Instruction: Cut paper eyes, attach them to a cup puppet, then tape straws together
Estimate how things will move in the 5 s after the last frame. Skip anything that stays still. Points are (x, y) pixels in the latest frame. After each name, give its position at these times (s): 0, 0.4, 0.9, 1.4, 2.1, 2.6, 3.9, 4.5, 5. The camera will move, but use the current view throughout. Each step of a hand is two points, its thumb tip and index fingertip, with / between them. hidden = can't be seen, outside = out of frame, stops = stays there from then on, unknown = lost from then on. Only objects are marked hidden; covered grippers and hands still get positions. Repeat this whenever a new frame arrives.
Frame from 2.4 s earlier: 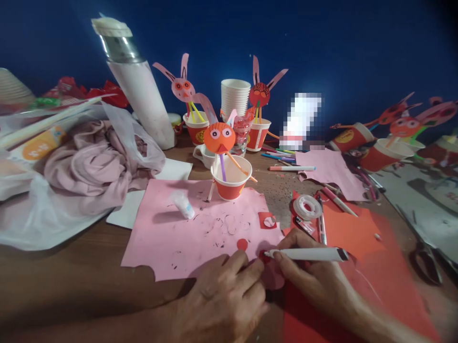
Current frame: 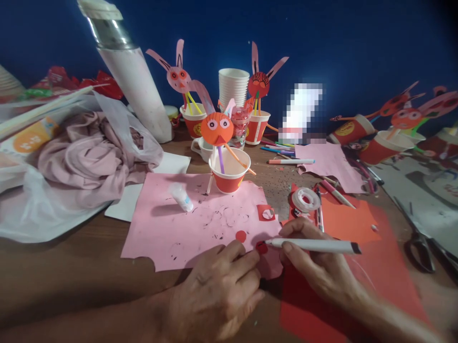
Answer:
white marker pen: (312, 246) (307, 250) (305, 252) (305, 254) (312, 251) (310, 253) (310, 255) (310, 254) (315, 252)
right hand: (284, 239)/(280, 242) (277, 245)/(281, 255) (276, 247)/(278, 254) (277, 249)/(279, 255) (283, 244)/(285, 252) (282, 247)/(284, 255) (278, 248)/(283, 257) (278, 247)/(283, 257) (283, 246)/(288, 256)

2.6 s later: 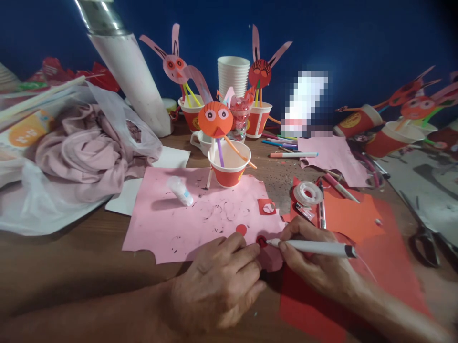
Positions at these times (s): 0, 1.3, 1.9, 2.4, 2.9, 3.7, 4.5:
white marker pen: (311, 247) (311, 248) (311, 248) (316, 246) (313, 249) (312, 246) (312, 269)
right hand: (282, 241)/(285, 249) (278, 241)/(284, 250) (279, 241)/(284, 250) (284, 240)/(289, 249) (282, 244)/(286, 254) (281, 242)/(287, 251) (285, 247)/(272, 243)

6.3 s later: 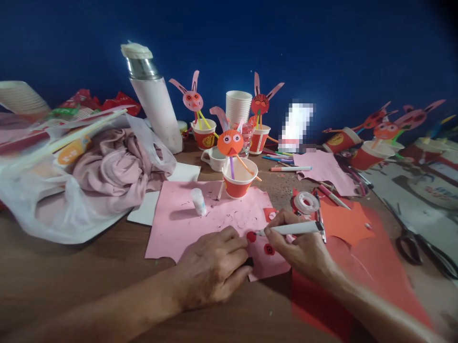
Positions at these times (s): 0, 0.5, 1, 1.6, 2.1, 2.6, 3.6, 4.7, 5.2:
white marker pen: (291, 229) (284, 233) (282, 235) (285, 235) (282, 234) (286, 231) stops
left hand: (250, 269)/(243, 271) (248, 266)/(245, 267) (249, 265)/(243, 268) (250, 265)/(245, 267) (250, 265)/(245, 267) (249, 264)/(246, 265) stops
right hand: (269, 229)/(273, 238) (264, 231)/(265, 237) (261, 232)/(262, 238) (265, 233)/(267, 240) (263, 232)/(265, 239) (266, 232)/(269, 238) (267, 236)/(270, 244) stops

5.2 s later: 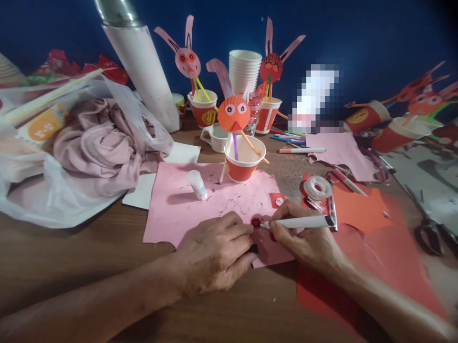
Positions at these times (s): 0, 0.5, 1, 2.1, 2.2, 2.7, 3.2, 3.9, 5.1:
white marker pen: (296, 223) (297, 221) (294, 222) (295, 222) (293, 222) (319, 208) (347, 193) (322, 201) (294, 219)
right hand: (272, 222)/(276, 231) (273, 219)/(275, 226) (270, 220)/(273, 227) (272, 220)/(274, 230) (272, 221)/(274, 229) (289, 204)/(291, 210) (315, 186)/(317, 184) (294, 204)/(298, 208) (272, 219)/(277, 230)

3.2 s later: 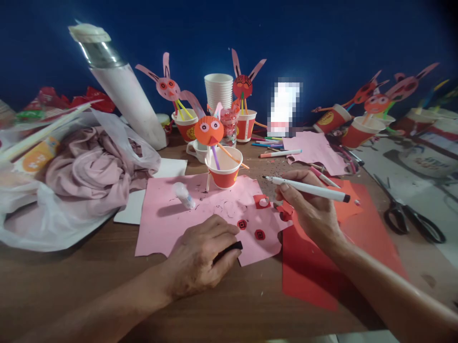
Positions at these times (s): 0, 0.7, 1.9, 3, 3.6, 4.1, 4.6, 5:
white marker pen: (307, 188) (290, 197) (271, 216) (275, 213) (271, 216) (282, 204) (335, 172) (343, 164)
black marker cap: (234, 247) (234, 246) (233, 246) (235, 246) (238, 249) (238, 248) (230, 234) (247, 193)
left hand: (236, 249)/(242, 246) (237, 248)/(243, 246) (237, 248)/(243, 246) (238, 250)/(243, 247) (241, 254)/(241, 249) (240, 252)/(241, 249) (233, 239)/(238, 239) (253, 200)/(255, 191)
right hand: (282, 184)/(284, 183) (268, 202)/(272, 205) (252, 219)/(258, 228) (255, 216)/(259, 223) (252, 221)/(257, 228) (261, 205)/(263, 211) (322, 164)/(310, 161) (336, 158)/(328, 159)

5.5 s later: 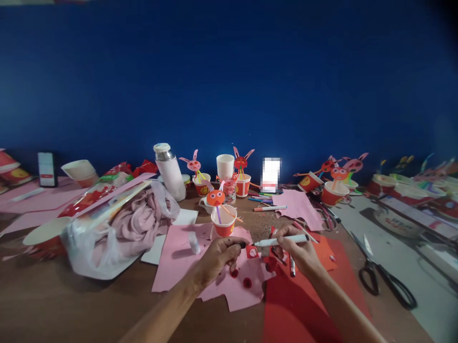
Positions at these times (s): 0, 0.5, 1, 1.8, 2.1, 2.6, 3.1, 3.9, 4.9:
white marker pen: (281, 241) (273, 250) (270, 251) (267, 256) (268, 256) (265, 253) (262, 236) stops
black marker cap: (241, 245) (242, 254) (243, 256) (243, 261) (243, 262) (242, 259) (253, 221) stops
left hand: (243, 246)/(249, 244) (245, 254)/(250, 253) (244, 256)/(253, 258) (244, 258)/(253, 261) (245, 259)/(254, 261) (244, 257)/(253, 254) (221, 230)/(228, 232) (220, 250)/(227, 252) (236, 285)/(241, 298)
right hand: (277, 235)/(278, 242) (267, 245)/(268, 250) (264, 249)/(264, 253) (257, 256)/(258, 261) (258, 255)/(259, 262) (257, 253)/(257, 257) (264, 242)/(258, 233) (250, 270)/(249, 272) (253, 289)/(250, 295)

